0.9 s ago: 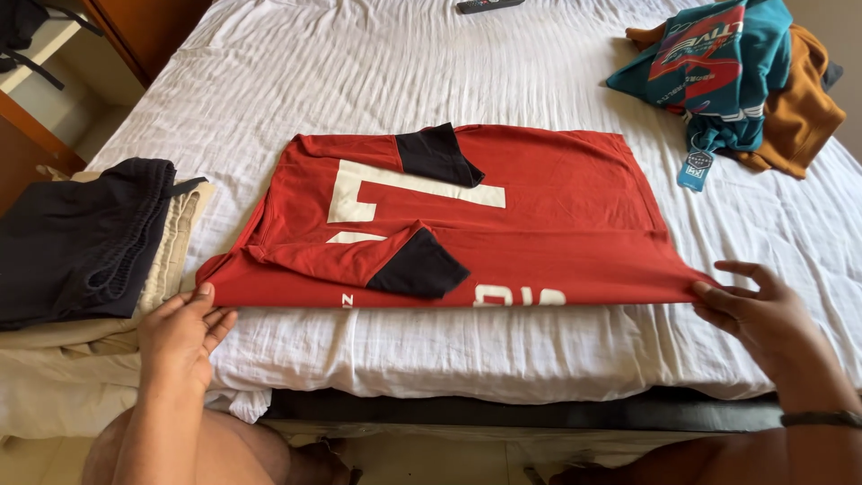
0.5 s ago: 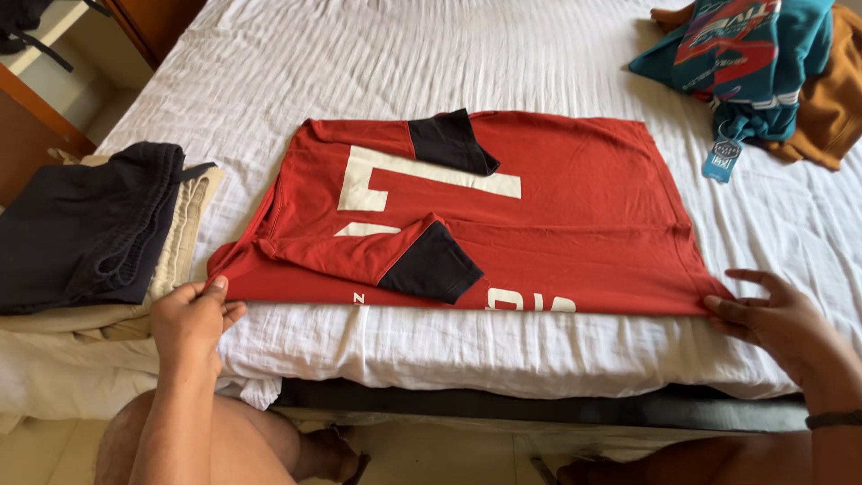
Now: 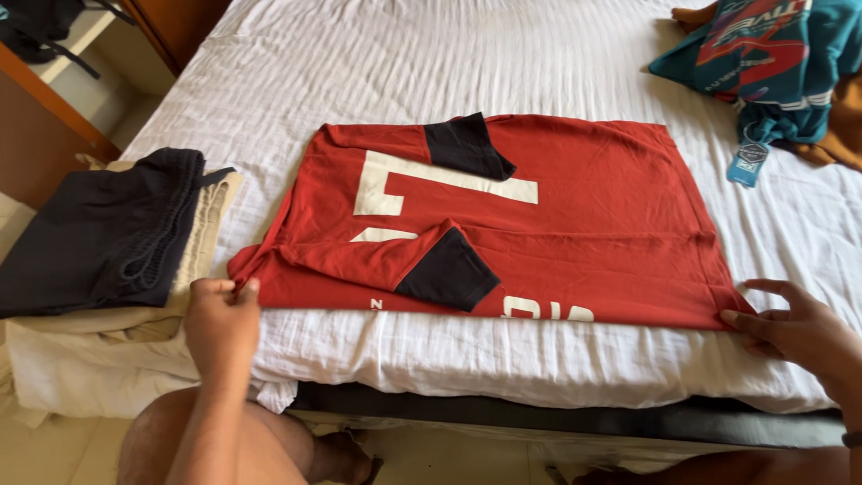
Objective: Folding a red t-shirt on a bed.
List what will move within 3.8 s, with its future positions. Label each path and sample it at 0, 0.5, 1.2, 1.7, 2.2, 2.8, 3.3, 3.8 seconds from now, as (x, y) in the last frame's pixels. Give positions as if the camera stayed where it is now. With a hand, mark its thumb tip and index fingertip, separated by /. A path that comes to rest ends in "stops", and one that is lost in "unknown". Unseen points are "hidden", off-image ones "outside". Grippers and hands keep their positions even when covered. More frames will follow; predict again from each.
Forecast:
left hand: (253, 283)/(231, 287) (446, 319)/(441, 269) (446, 322)/(428, 264) (444, 322)/(426, 266) (443, 321)/(436, 267) (467, 335)/(453, 322) (468, 332)/(461, 294) (481, 360)/(477, 301)
right hand: (729, 314)/(742, 292) (687, 312)/(710, 261) (682, 295)/(697, 270) (609, 313)/(608, 269) (594, 305)/(599, 261) (528, 340)/(520, 286) stops

